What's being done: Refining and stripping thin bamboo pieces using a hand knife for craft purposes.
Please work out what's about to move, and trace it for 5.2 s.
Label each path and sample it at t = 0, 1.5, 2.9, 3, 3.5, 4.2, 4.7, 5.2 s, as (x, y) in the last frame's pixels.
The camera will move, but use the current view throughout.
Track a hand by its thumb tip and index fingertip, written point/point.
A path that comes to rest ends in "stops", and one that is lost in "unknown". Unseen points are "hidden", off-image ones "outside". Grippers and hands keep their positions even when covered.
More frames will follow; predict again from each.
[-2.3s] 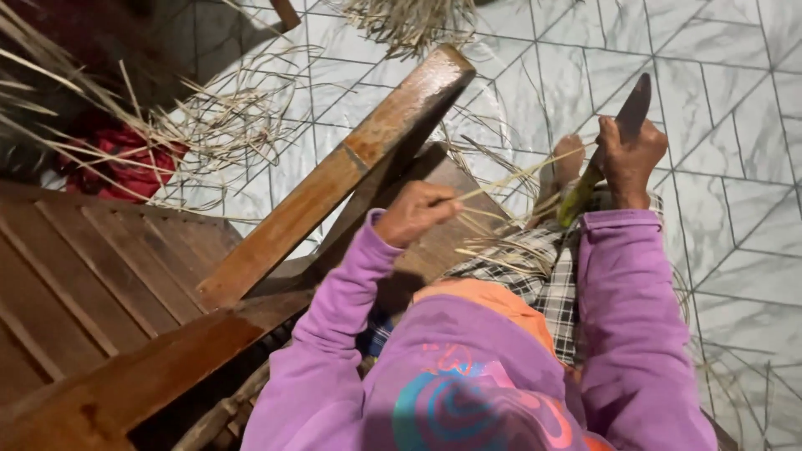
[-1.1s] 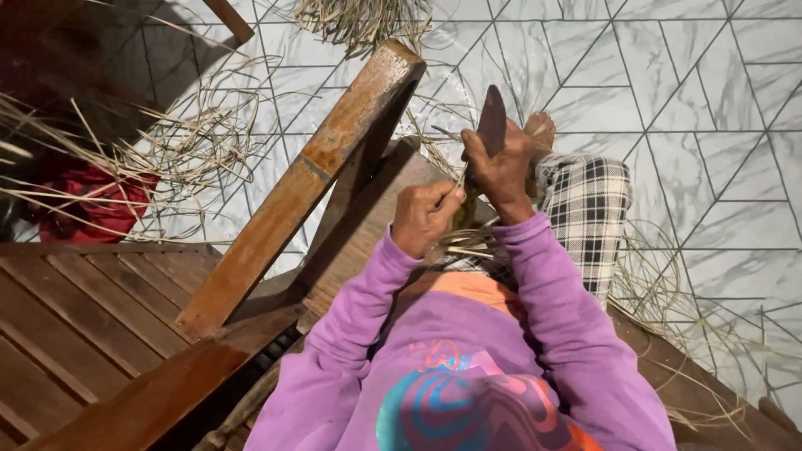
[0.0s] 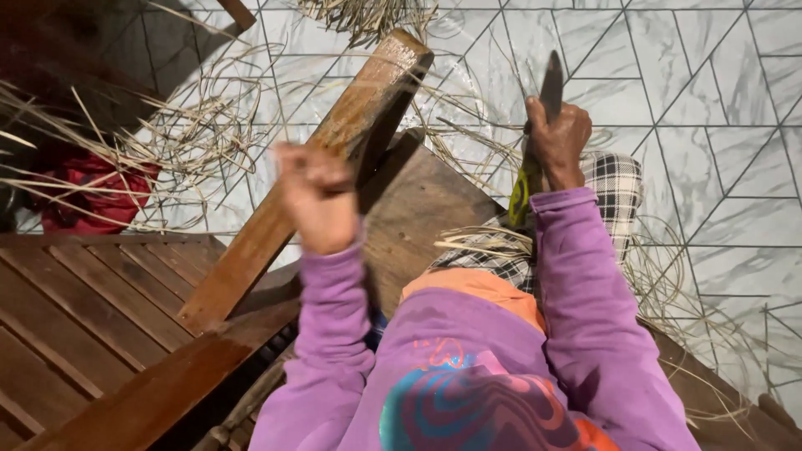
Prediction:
knife with yellow-green handle: (540, 132) (497, 149) (504, 149) (494, 153) (483, 152) (506, 137) (473, 162) (555, 143)
small bunch of thin bamboo strips: (313, 135) (415, 174) (456, 155) (459, 156) (448, 167) (397, 142) (452, 161) (340, 197)
left hand: (285, 151)/(294, 165) (439, 202)/(438, 218) (485, 181)/(469, 202) (483, 184)/(469, 203) (477, 196)/(475, 215) (426, 169)/(417, 189) (471, 187)/(468, 202) (389, 228)/(390, 243)
right hand: (527, 98)/(532, 130) (462, 142)/(497, 138) (486, 145)/(490, 148) (475, 152)/(483, 153) (470, 159)/(493, 167) (487, 137)/(509, 151) (463, 166)/(484, 176) (530, 113)/(533, 143)

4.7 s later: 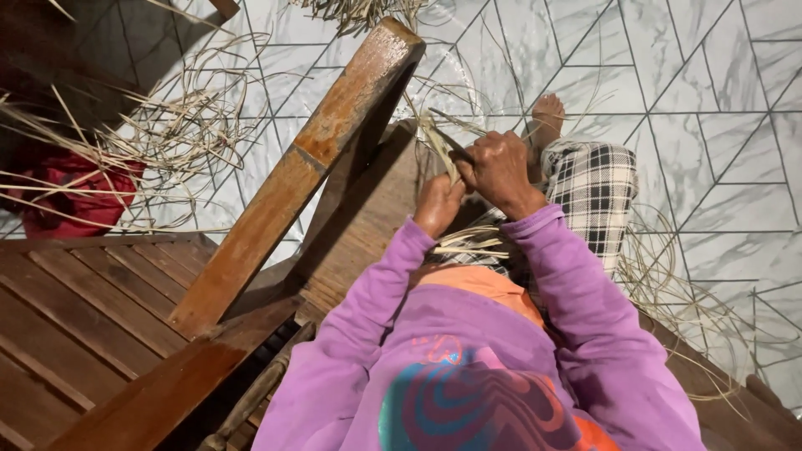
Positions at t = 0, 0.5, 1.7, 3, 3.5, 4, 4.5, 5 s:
knife with yellow-green handle: (466, 157) (549, 135) (482, 152) (529, 95) (668, 36) (474, 146) (489, 132) (568, 72)
small bunch of thin bamboo strips: (445, 155) (330, 199) (473, 171) (466, 191) (411, 187) (463, 160) (474, 161) (431, 206)
left hand: (465, 182)/(461, 197) (382, 230)/(384, 245) (475, 181)/(470, 190) (450, 200)/(438, 221) (375, 198)/(362, 220) (464, 175)/(461, 175) (474, 173)/(464, 193) (388, 234)/(382, 263)
right hand: (457, 160)/(477, 170) (524, 105)/(527, 135) (466, 148)/(474, 147) (504, 84)/(535, 96) outside/(653, 27) (456, 137)/(472, 150) (465, 126)/(495, 147) (562, 38)/(564, 67)

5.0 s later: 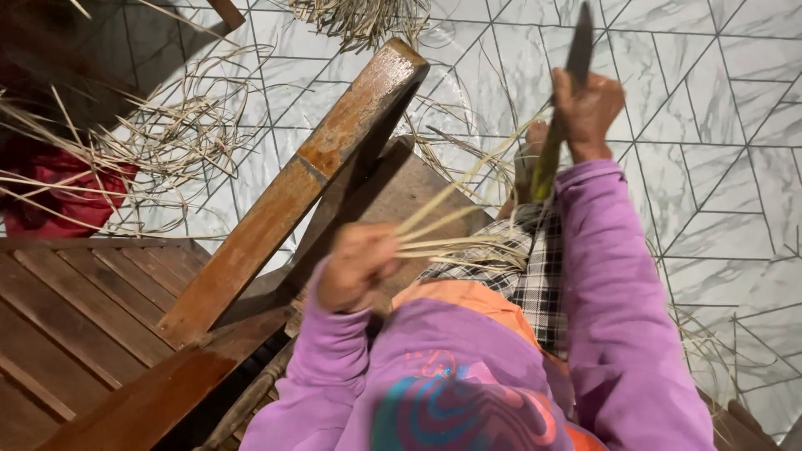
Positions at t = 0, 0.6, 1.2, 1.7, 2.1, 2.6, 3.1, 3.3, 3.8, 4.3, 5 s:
knife with yellow-green handle: (565, 98) (525, 130) (520, 126) (578, 86) (496, 151) (509, 133) (482, 149) (460, 162) (492, 126) (554, 110) (517, 152)
small bunch of thin bamboo strips: (432, 219) (412, 131) (466, 149) (419, 186) (444, 162) (436, 183) (434, 153) (441, 148) (437, 173) (405, 206) (460, 169)
left hand: (395, 243)/(386, 272) (451, 136)/(475, 142) (497, 179)/(499, 202) (438, 210)/(442, 230) (472, 190)/(465, 214) (456, 216)/(444, 239) (448, 181)/(446, 186) (462, 183)/(456, 202) (457, 205)/(465, 219) (439, 233)/(430, 258) (447, 196)/(448, 197)
right hand: (560, 66)/(561, 94) (498, 133)/(526, 148) (496, 133)/(526, 144) (566, 58)/(568, 74) (486, 146)/(478, 149) (491, 113)/(509, 138) (470, 129)/(493, 155) (459, 163)/(473, 167) (472, 116)/(490, 140) (544, 82)/(545, 100) (500, 152)/(497, 167)

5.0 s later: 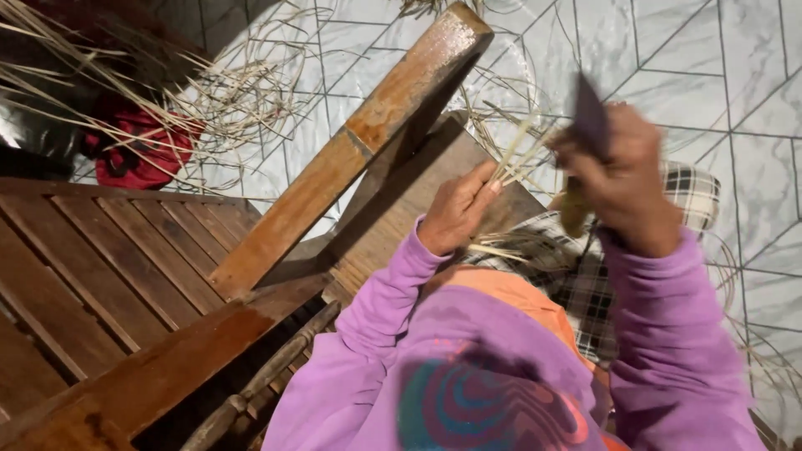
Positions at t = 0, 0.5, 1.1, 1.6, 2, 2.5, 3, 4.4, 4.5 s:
knife with yellow-green handle: (586, 144) (554, 153) (500, 160) (506, 162) (538, 140) (648, 92) (605, 129) (515, 159) (513, 152)
small bunch of thin bamboo strips: (516, 157) (520, 171) (495, 140) (498, 138) (505, 170) (475, 183) (509, 167) (494, 179) (495, 182)
left hand: (498, 186)/(499, 186) (503, 179)/(496, 193) (493, 188)/(490, 200) (490, 185)/(479, 201) (500, 184)/(482, 205) (452, 201)/(432, 221) (494, 185)/(488, 205) stops
right hand: (566, 142)/(559, 159) (525, 143)/(550, 163) (496, 155)/(512, 168) (495, 159)/(516, 170) (519, 133)/(539, 147) (628, 65)/(632, 89) (578, 123)/(571, 142) (489, 156)/(516, 175) (492, 150)/(518, 165)

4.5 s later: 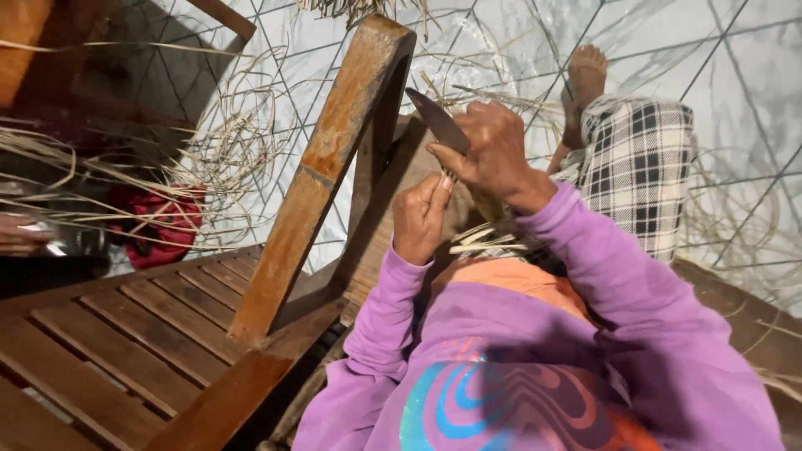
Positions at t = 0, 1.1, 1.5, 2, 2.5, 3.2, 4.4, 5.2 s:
knife with yellow-green handle: (459, 144) (531, 90) (460, 153) (462, 134) (573, 58) (469, 134) (459, 152) (475, 116)
small bunch of thin bamboo strips: (447, 179) (460, 157) (443, 156) (455, 179) (448, 205) (440, 154) (441, 174) (437, 196)
left hand: (446, 179)/(445, 205) (446, 180)/(450, 194) (453, 177)/(448, 195) (448, 192)/(450, 217) (414, 234)/(412, 249) (467, 166)/(469, 165) (438, 176)/(447, 187) (429, 208)/(433, 230)
right hand: (437, 148)/(469, 154) (505, 76)/(508, 90) (439, 161)/(466, 166) (444, 133)/(470, 142) (554, 45)/(573, 73) (455, 143)/(481, 148) (435, 156)/(450, 164) (447, 106)/(473, 118)

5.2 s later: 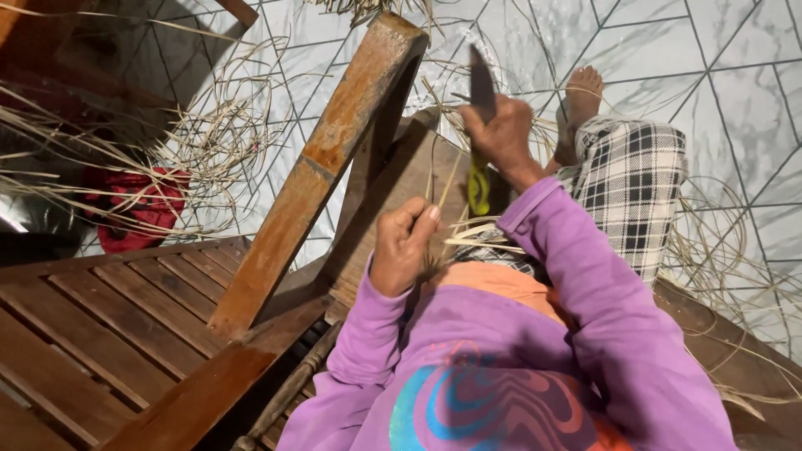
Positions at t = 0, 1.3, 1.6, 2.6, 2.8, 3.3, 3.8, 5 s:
knife with yellow-green handle: (481, 123) (455, 146) (482, 126) (603, 101) (624, 97) (483, 146) (486, 143) (463, 156)
small bunch of thin bamboo strips: (441, 198) (481, 204) (439, 239) (459, 154) (480, 166) (457, 157) (459, 171) (420, 216)
left hand: (437, 208)/(439, 230) (458, 181)/(466, 176) (456, 183)/(461, 177) (457, 161)/(464, 169) (476, 162)/(484, 172) (470, 173)/(476, 181) (457, 185)/(465, 197) (458, 185)/(461, 182)
right hand: (455, 110)/(478, 124) (441, 150)/(466, 158) (473, 115)/(493, 134) unknown

